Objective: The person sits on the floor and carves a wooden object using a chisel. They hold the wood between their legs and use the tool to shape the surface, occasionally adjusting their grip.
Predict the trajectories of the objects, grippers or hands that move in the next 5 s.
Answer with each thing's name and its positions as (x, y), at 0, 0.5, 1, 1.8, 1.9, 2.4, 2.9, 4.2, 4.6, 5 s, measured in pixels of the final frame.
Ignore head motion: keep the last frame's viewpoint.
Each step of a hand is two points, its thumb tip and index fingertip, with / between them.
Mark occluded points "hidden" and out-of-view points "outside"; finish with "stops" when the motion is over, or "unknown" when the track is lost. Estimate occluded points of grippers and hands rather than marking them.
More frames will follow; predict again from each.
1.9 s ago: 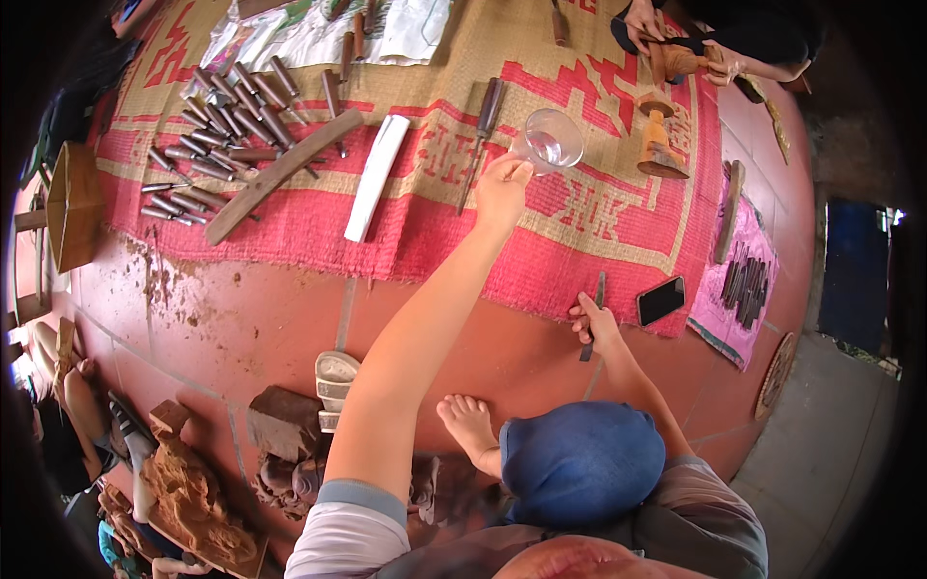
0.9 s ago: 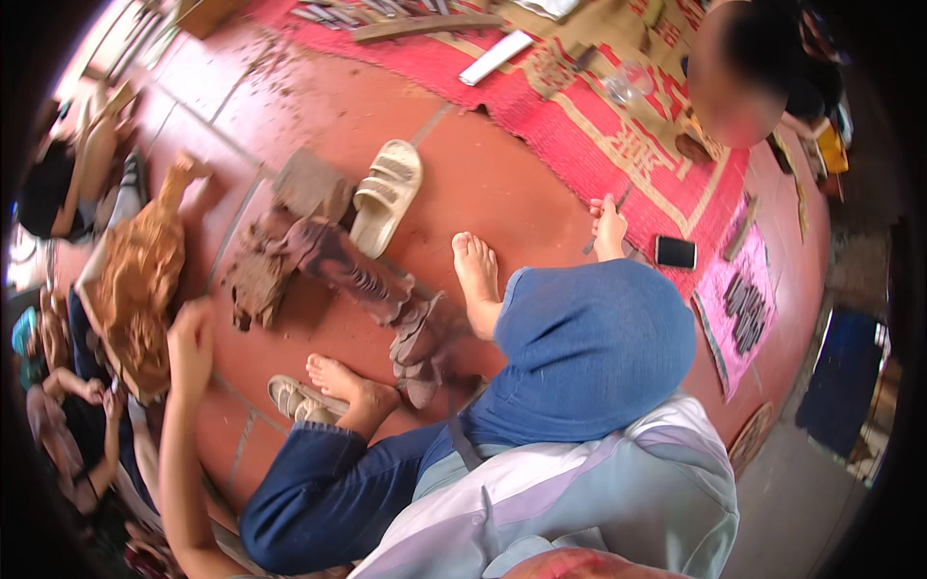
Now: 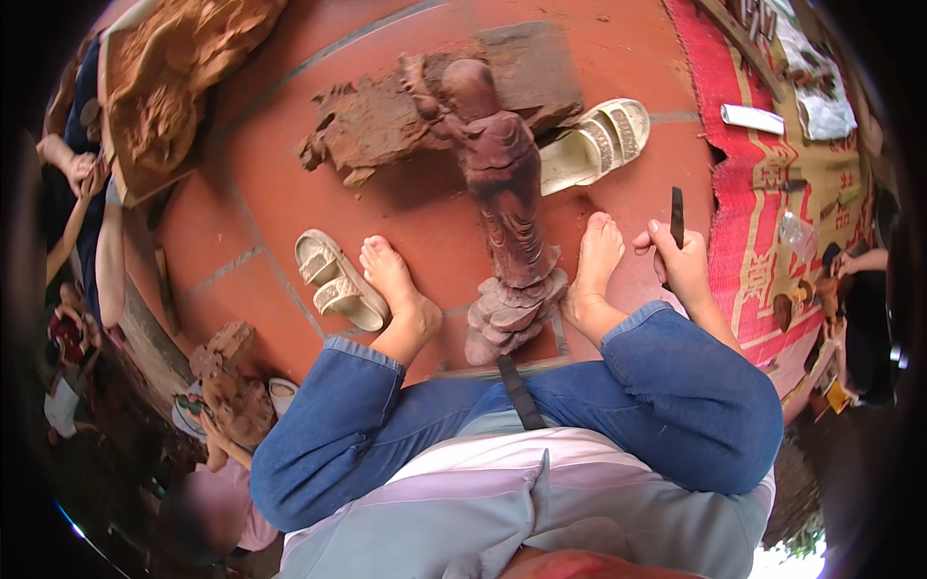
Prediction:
flat metal chisel blade: (676, 236) (663, 219) (800, 527) (575, 266) (576, 257) (533, 238) (562, 235) (553, 261) (556, 255) (571, 235)
dark reddish carved wooden statue: (503, 210) (503, 210) (503, 210) (503, 210) (509, 218) (507, 199) (506, 210) (506, 222) (511, 226) (518, 261)
left hand: (433, 268)/(436, 259) (389, 316)/(389, 301) (260, 458)/(249, 433) (498, 318)/(470, 264) (501, 331)/(464, 282) (511, 331)/(464, 282) (495, 331)/(482, 276) (514, 340)/(467, 298) (521, 347)/(469, 302) (571, 389)/(574, 349)
right hand: (650, 225)/(639, 244) (658, 202)/(606, 189) (802, 532)/(821, 505) (549, 292)/(545, 281) (545, 282)/(546, 272) (517, 275)/(523, 261) (532, 254)/(533, 241) (534, 285)/(533, 271) (534, 283)/(533, 267) (545, 263)/(548, 246)

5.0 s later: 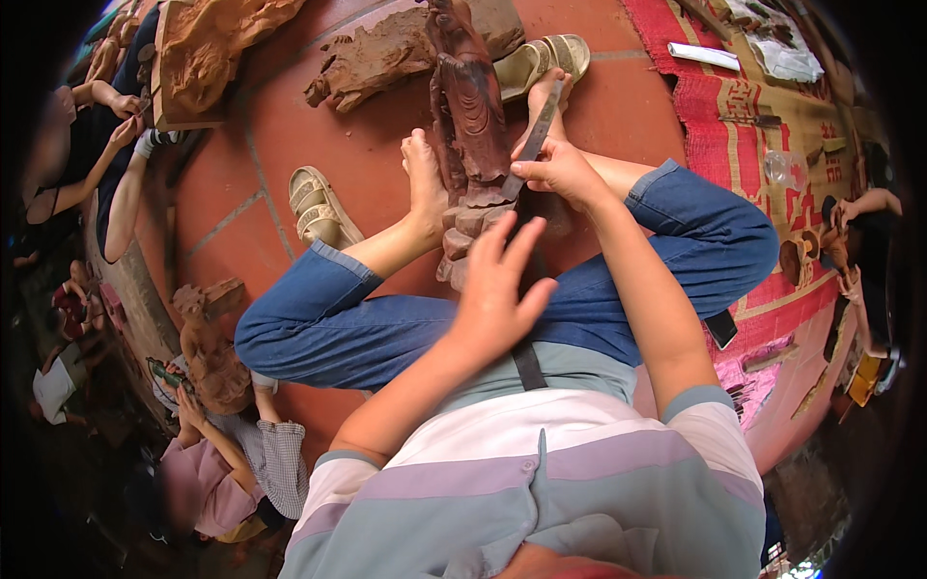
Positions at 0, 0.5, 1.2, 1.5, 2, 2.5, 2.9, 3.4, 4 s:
flat metal chisel blade: (533, 142) (524, 146) (517, 154) (527, 155) (529, 157) (540, 150) (517, 151) (513, 142) (506, 146)
left hand: (548, 286)/(538, 220) (591, 240)/(548, 166) (590, 248)/(556, 171) (592, 246)/(566, 170) (591, 263)/(575, 184) (591, 240)/(575, 169) (586, 262)/(563, 179) (584, 235)/(540, 153) (581, 240)/(532, 157)
right hand: (511, 168)/(514, 158) (506, 183)/(513, 173) (503, 188)/(508, 181) (507, 185)/(510, 177) (510, 188)/(510, 182) (516, 178)/(517, 170) (498, 196)/(499, 187) (502, 175)/(505, 170) (495, 179)/(498, 175)

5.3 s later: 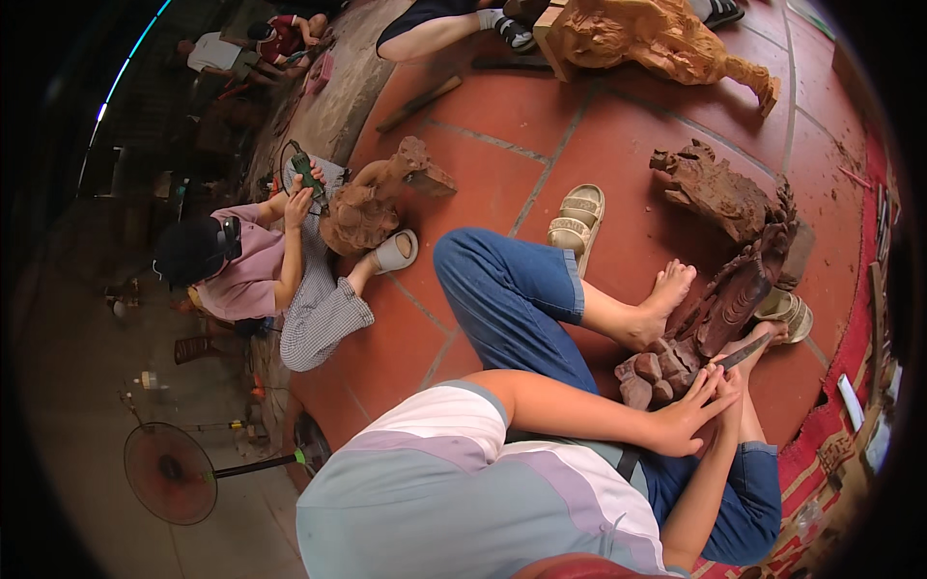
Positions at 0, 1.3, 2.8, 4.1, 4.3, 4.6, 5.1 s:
flat metal chisel blade: (736, 358) (734, 347) (725, 331) (729, 334) (727, 334) (727, 345) (729, 345)
left hand: (694, 443)/(734, 389) (700, 442)/(743, 390) (706, 433)/(742, 366) (701, 436)/(741, 373) (697, 440)/(739, 376) (702, 442)/(745, 385) (697, 441)/(740, 384)
right hand: (713, 365)/(714, 364) (704, 352)/(707, 353) (698, 349)/(702, 345) (703, 347)/(706, 346) (696, 350)/(700, 347) stops

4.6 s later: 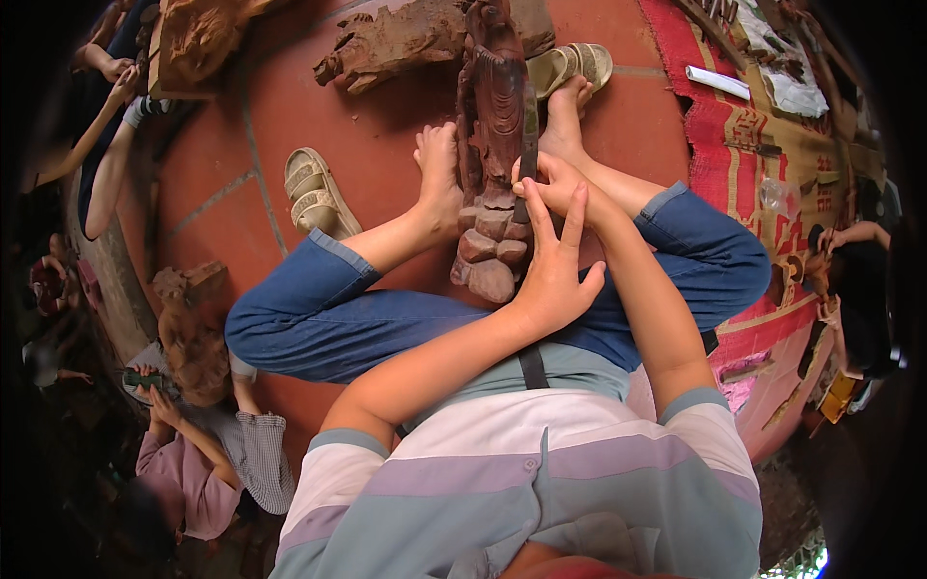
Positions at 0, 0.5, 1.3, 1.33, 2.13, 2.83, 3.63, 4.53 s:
flat metal chisel blade: (527, 156) (530, 154) (542, 149) (544, 146) (555, 150) (546, 147) (540, 155) (554, 167)
left hand: (594, 257)/(579, 177) (589, 260)/(574, 180) (591, 252)/(566, 174) (592, 254)/(570, 177) (583, 246)/(580, 176) (580, 249)/(568, 178) (583, 262)/(582, 188) (586, 270)/(592, 198)
right hand: (512, 185)/(518, 179) (513, 182)/(517, 182) (530, 176)/(531, 171) (531, 177)/(532, 171) (534, 174)/(536, 166) (524, 178)/(526, 174) (511, 184)/(516, 182) (528, 188)/(529, 182)

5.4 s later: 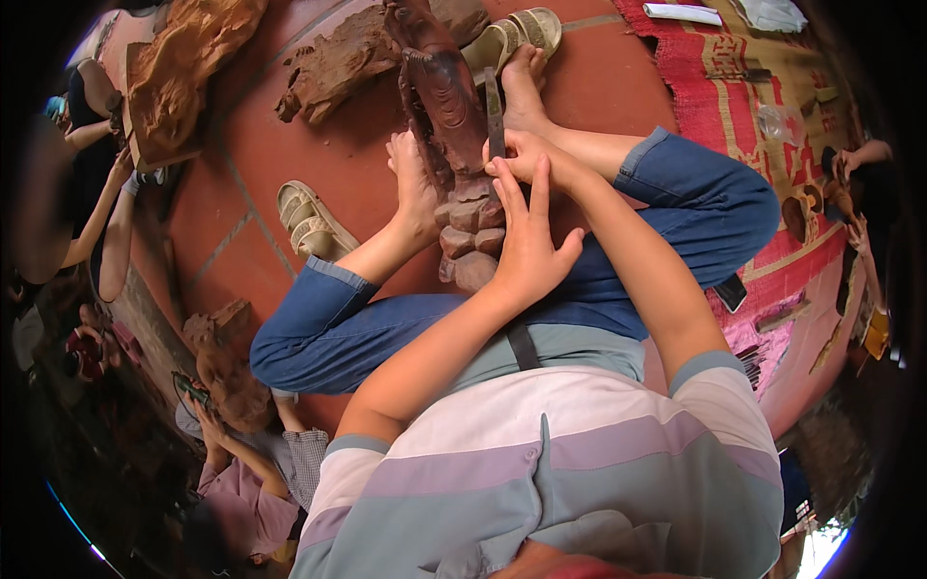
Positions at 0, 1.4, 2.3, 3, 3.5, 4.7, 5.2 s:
flat metal chisel blade: (497, 136) (515, 126) (465, 211) (440, 188) (442, 204) (451, 195) (431, 189)
left hand: (576, 232)/(541, 155) (497, 282)/(450, 223) (480, 278)/(467, 248) (468, 237)/(462, 240) (471, 245)/(463, 251) (482, 241)/(472, 240) (471, 226)/(464, 218)
right hand: (483, 176)/(486, 168) (489, 158)/(486, 151) (484, 262)/(472, 249) (453, 233)/(442, 219) (458, 246)/(445, 230) (474, 246)/(464, 236) (457, 233)/(446, 219)

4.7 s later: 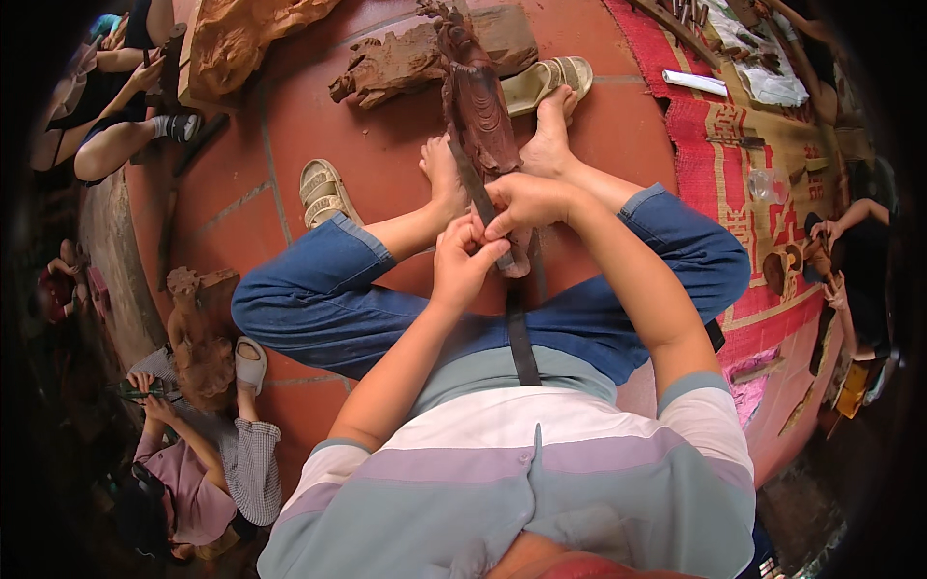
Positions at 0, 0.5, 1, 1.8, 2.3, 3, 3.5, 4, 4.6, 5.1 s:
flat metal chisel blade: (477, 195) (460, 186) (451, 218) (449, 232) (459, 194) (479, 198) (438, 186) (419, 182) (485, 180) (480, 193)
left hand: (496, 244)/(486, 242) (489, 227)/(483, 220) (487, 242)/(482, 234) (489, 254)/(483, 246) (486, 234)/(482, 221) (496, 242)/(485, 234) (452, 220)/(449, 220) (446, 221)/(438, 222) (509, 234)/(498, 235) (509, 243)/(496, 245)
right hand: (490, 243)/(482, 233) (477, 228)/(467, 217) (478, 240)/(463, 228) (479, 258)/(463, 247) (479, 232)/(470, 220) (492, 237)/(481, 226) (721, 181)/(737, 167) (693, 159)/(698, 135) (482, 137)/(476, 171) (478, 147)/(477, 182)

